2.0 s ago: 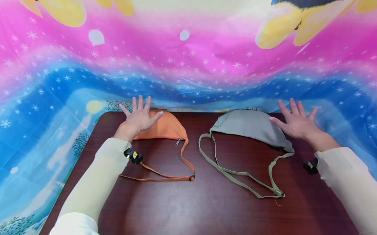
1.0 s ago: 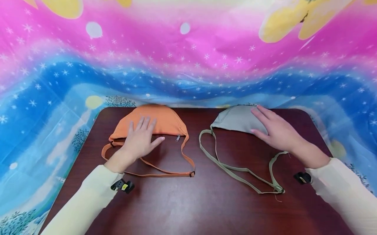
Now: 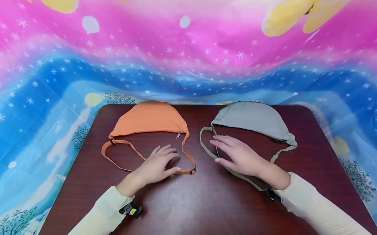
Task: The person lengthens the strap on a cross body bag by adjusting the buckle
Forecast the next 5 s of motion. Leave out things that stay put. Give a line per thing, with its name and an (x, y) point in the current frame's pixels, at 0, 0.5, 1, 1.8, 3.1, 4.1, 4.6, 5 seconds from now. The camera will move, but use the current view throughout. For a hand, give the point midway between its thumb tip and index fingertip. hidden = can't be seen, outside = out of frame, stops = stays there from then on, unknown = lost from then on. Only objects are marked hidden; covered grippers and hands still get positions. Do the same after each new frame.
left hand: (181, 164) (183, 167) (183, 171) (183, 165) (177, 159) (179, 157) stops
right hand: (215, 152) (203, 163) (197, 170) (194, 168) (191, 158) stops

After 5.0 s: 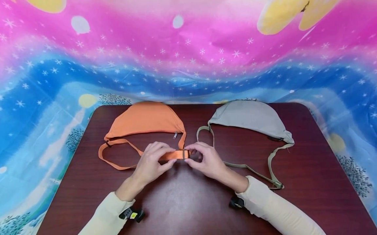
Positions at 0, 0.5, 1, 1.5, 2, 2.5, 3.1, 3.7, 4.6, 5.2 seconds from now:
left hand: (177, 156) (177, 156) (180, 158) (182, 157) (173, 157) (169, 155) (177, 157) (181, 156) (180, 156) (169, 157)

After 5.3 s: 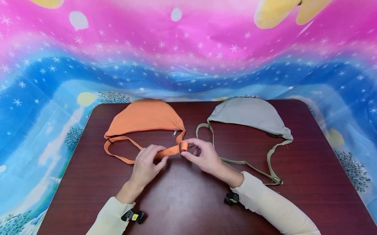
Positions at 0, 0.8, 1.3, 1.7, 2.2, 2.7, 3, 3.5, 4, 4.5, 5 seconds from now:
left hand: (168, 154) (174, 152) (176, 152) (179, 150) (176, 152) (166, 152) (165, 152) (167, 151) (174, 151) (172, 152) (161, 150)

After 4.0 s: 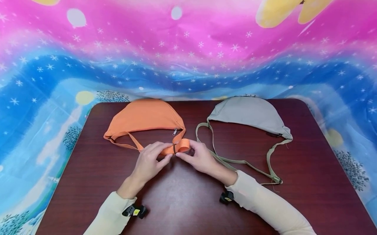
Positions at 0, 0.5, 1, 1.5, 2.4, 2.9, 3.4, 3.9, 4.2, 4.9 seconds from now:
left hand: (174, 151) (172, 151) (161, 150) (164, 151) (168, 149) (170, 149) (170, 151) (171, 151) (171, 150) (164, 150)

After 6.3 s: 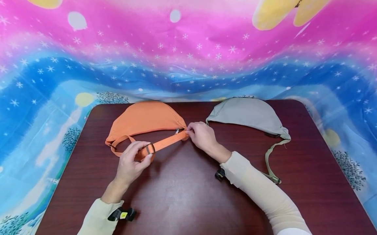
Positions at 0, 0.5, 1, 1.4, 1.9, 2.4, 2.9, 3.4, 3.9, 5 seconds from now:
left hand: (152, 149) (151, 149) (157, 149) (161, 149) (161, 149) (161, 149) (160, 149) (157, 151) (155, 151) (152, 153)
right hand: (188, 132) (186, 136) (173, 145) (166, 151) (165, 150) stops

